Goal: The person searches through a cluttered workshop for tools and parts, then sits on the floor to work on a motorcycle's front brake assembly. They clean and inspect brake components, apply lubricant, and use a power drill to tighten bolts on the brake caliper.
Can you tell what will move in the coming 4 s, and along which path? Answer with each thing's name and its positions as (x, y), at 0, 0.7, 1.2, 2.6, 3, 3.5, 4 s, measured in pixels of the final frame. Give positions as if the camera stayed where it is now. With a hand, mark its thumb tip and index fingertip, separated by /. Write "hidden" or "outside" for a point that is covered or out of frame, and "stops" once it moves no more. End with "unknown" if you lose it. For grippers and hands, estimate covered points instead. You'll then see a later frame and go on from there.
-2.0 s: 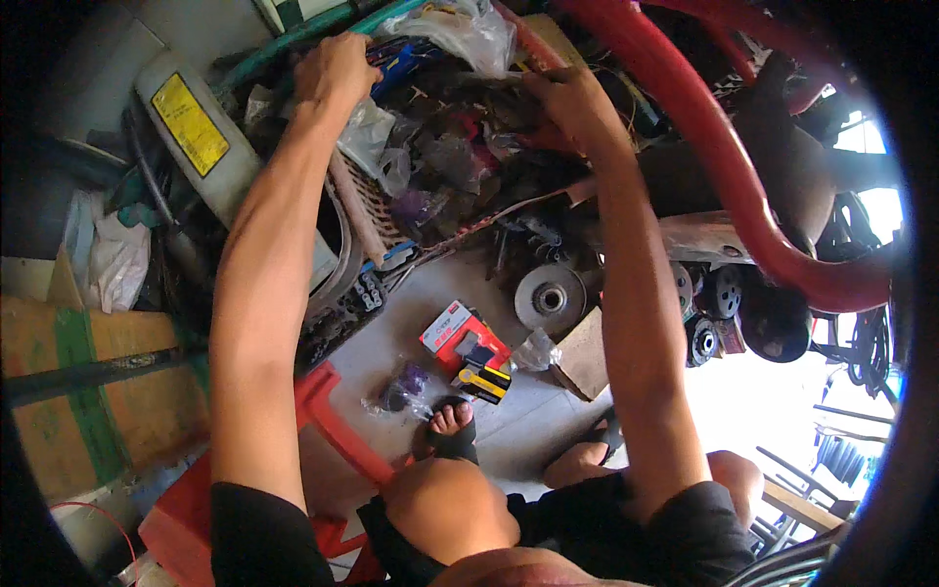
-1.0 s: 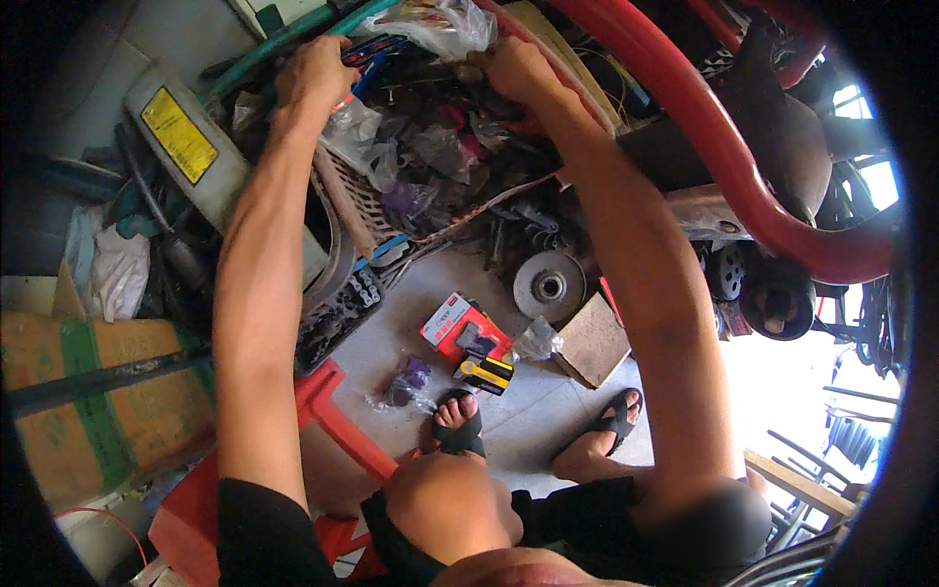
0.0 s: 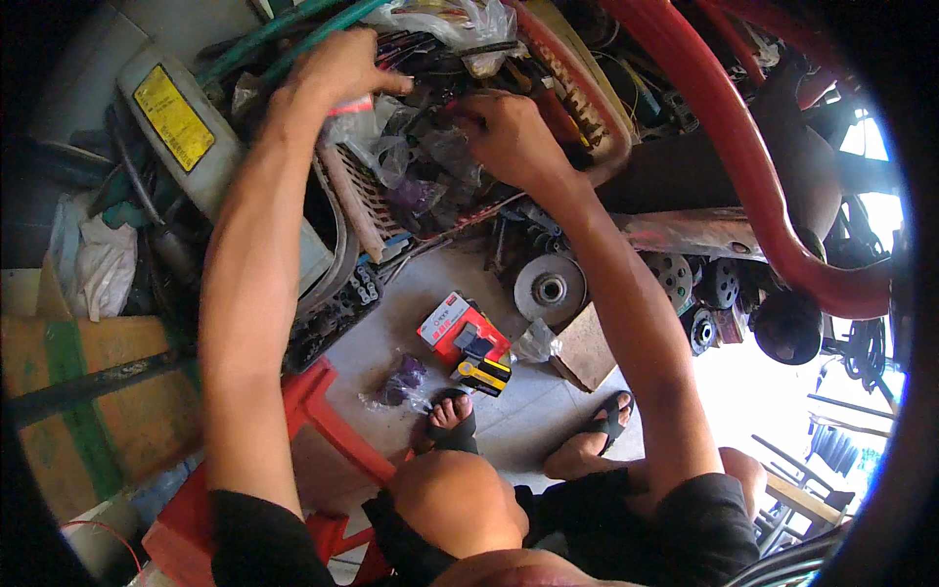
blue parts box: hidden hidden (520, 109) (606, 332) (607, 280) (605, 272) (572, 281)
clear plastic sleeve with metal part: hidden hidden hidden (469, 151) (545, 248) (542, 326) (520, 331)
left hand: (387, 75)/(364, 52) (357, 39)/(350, 30) (418, 55)/(397, 40) (455, 169)/(512, 183) (495, 239)/(535, 257) (527, 359)/(519, 323) (525, 347)/(508, 311)
right hand: (463, 118)/(460, 111) (399, 47)/(415, 55) (554, 85)/(541, 87) (612, 223)/(569, 213) (647, 202)/(606, 211) (642, 224)/(612, 219) (643, 243)/(592, 227)

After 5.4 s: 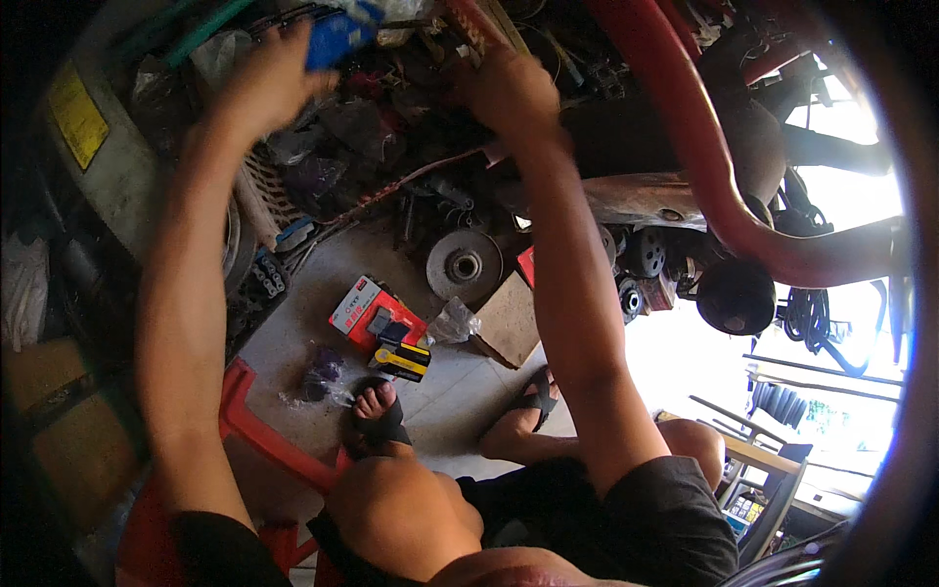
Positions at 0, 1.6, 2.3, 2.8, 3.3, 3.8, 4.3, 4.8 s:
blue parts box: (340, 35) hidden hidden hidden (310, 76) stops
black and yellow parts pack: hidden (471, 102) (471, 102) (481, 74) (494, 37) (468, 57) (460, 60) (454, 55)
left hand: (326, 70)/(307, 22) (389, 79)/(414, 54) (409, 33)/(419, 8) (411, 16)/(398, 4) (423, 36)/(433, 22) (398, 103)/(419, 68) (381, 162)/(431, 116) (372, 85)/(395, 69)
right hand: (467, 71)/(486, 73) outside (488, 92)/(504, 81) (477, 75)/(501, 73) (504, 21)/outside (443, 129)/(461, 116) (478, 77)/(487, 66) (465, 81)/(476, 69)

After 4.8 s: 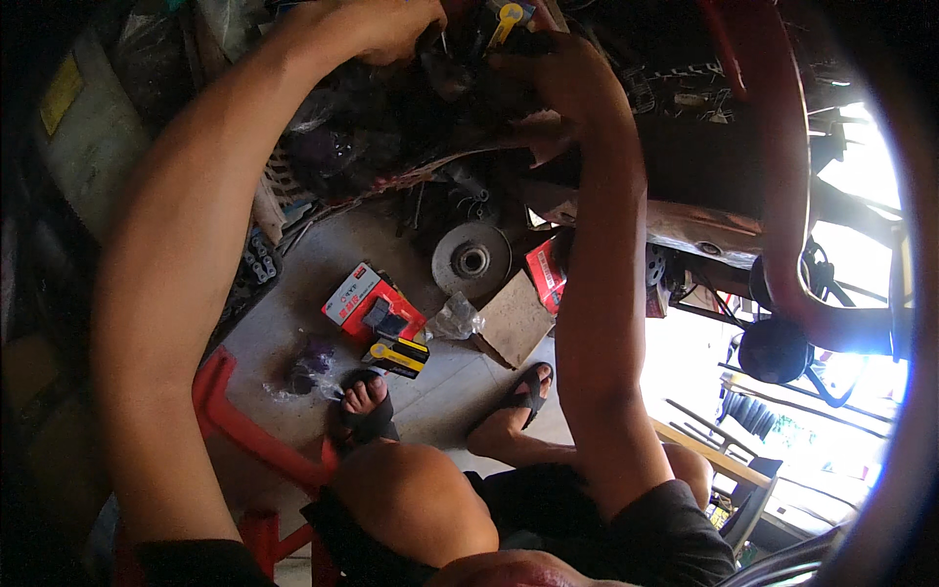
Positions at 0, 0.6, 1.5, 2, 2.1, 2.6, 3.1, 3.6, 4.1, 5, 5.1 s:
red and white brake pad packs: (371, 307) (371, 307) (371, 307) (367, 299) (371, 299) (368, 313) (381, 328) (442, 91) (397, 30) (420, 22) (382, 22)
left hand: (399, 51)/(425, 37) (402, 50)/(425, 42) (463, 117)/(513, 89) (456, 45)/(456, 12) (458, 33)/outside (471, 13)/outside (452, 69)/(459, 39) outside (411, 54)/outside (417, 16)/outside (414, 22)/outside
right hand: (506, 63)/(516, 51) (551, 55)/(552, 39) (376, 324)/(389, 274) (355, 329)/(400, 268) (356, 328)/(399, 272) (359, 324)/(394, 278) (374, 333)/(378, 308) (519, 13)/(491, 18) (465, 43)/(481, 46) (417, 73)/(419, 65) (434, 55)/(434, 40)

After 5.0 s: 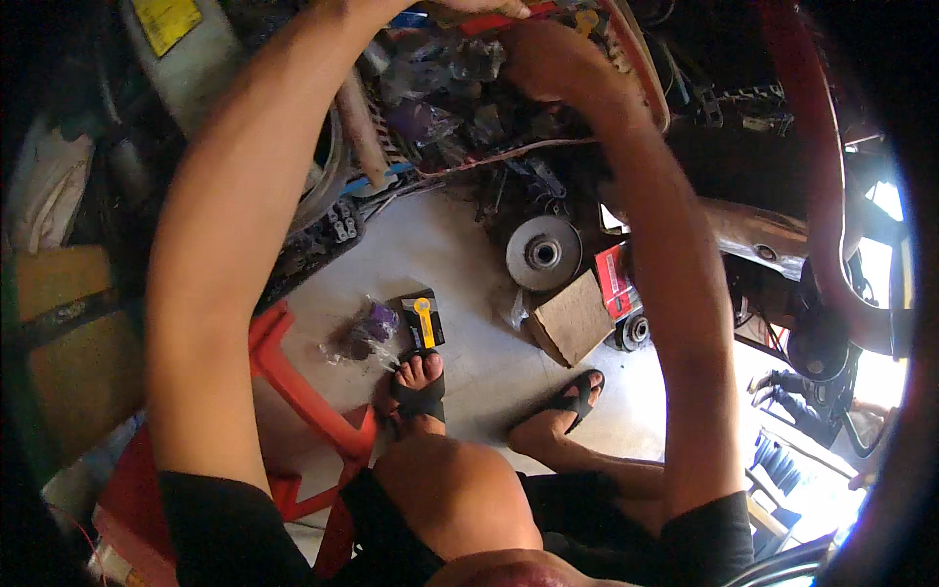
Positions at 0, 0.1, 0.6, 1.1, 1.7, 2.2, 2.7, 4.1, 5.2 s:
red and white brake pad packs: (506, 18) (475, 14) (493, 26) (493, 26) (493, 26) (493, 26) (493, 26) (493, 26) hidden
purple part in clear bag: (377, 321) (377, 321) (377, 321) (377, 321) (377, 321) (377, 321) (377, 321) (377, 321) (368, 300)
light purple part in clear bag: (420, 122) (420, 122) (415, 105) (423, 65) (411, 78) stops
left hand: (500, 14)/outside (499, 19)/outside (428, 94)/(442, 67) (444, 42)/(453, 13) (439, 40)/(447, 22) (439, 49)/(455, 16) (437, 45)/(452, 18) (467, 117)/(536, 95) (463, 102)/(505, 82)
right hand: (500, 67)/(502, 61) (516, 52)/(515, 39) (492, 116)/(498, 91) (449, 135)/(440, 108) (517, 94)/(519, 66) (549, 70)/(545, 57) (559, 73)/(552, 49) (384, 337)/(415, 278) (355, 347)/(347, 305)

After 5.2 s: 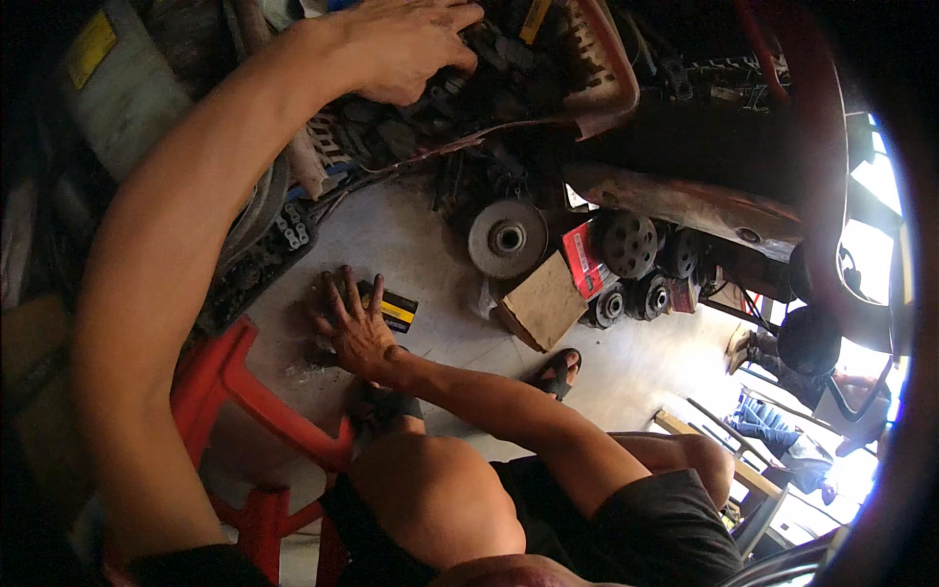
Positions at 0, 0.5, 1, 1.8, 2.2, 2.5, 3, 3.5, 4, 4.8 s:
black and yellow parts pack: (389, 308) (422, 295) (394, 286) hidden hidden hidden (520, 124) (519, 65) (518, 79) (518, 79)
purple part in clear bag: (332, 301) (368, 279) (381, 265) (402, 115) stops
small bagged grey metal part: hidden hidden (385, 326) (385, 326) (384, 318) (375, 296) (517, 5) hidden hidden hidden
left hand: (416, 86)/(462, 61) (365, 47)/outside (462, 26)/(468, 24) (425, 26)/(464, 10) (427, 40)/(464, 19) (424, 40)/(451, 24) (413, 29)/(440, 5) (419, 32)/(431, 12) (423, 42)/(430, 25) (416, 47)/(434, 13)
right hand: (324, 351)/(311, 308) (361, 311)/(356, 290) (380, 298)/(373, 269) (397, 320)/(375, 282) (403, 322)/(376, 315) (382, 322)/(372, 299) (480, 42)/(491, 19) (449, 76)/(444, 56) (332, 377)/(306, 371) (499, 146)/(534, 93)

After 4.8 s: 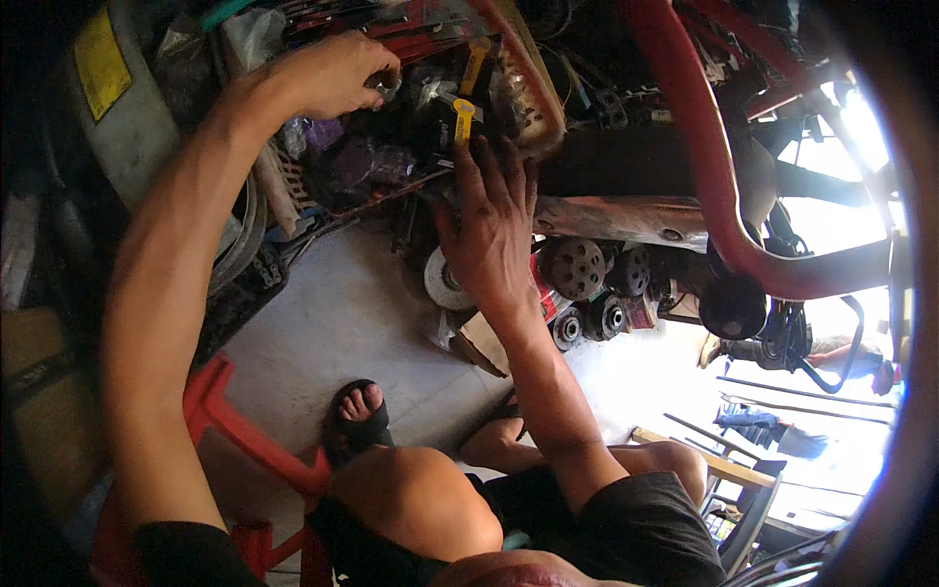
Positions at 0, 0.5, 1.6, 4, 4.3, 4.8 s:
black and yellow parts pack: (461, 126) (523, 63) (444, 128) hidden hidden hidden
left hand: (372, 104)/(388, 72) (365, 98)/(379, 66) (393, 119)/(407, 95) (780, 354)/(776, 350) (781, 396)/(777, 394) (764, 422)/(760, 420)
right hand: (442, 187)/(469, 138) (524, 78)/(530, 75) (598, 412)/(605, 398) (805, 456)/(802, 457) (776, 477)/(773, 480) (736, 496)/(728, 504)

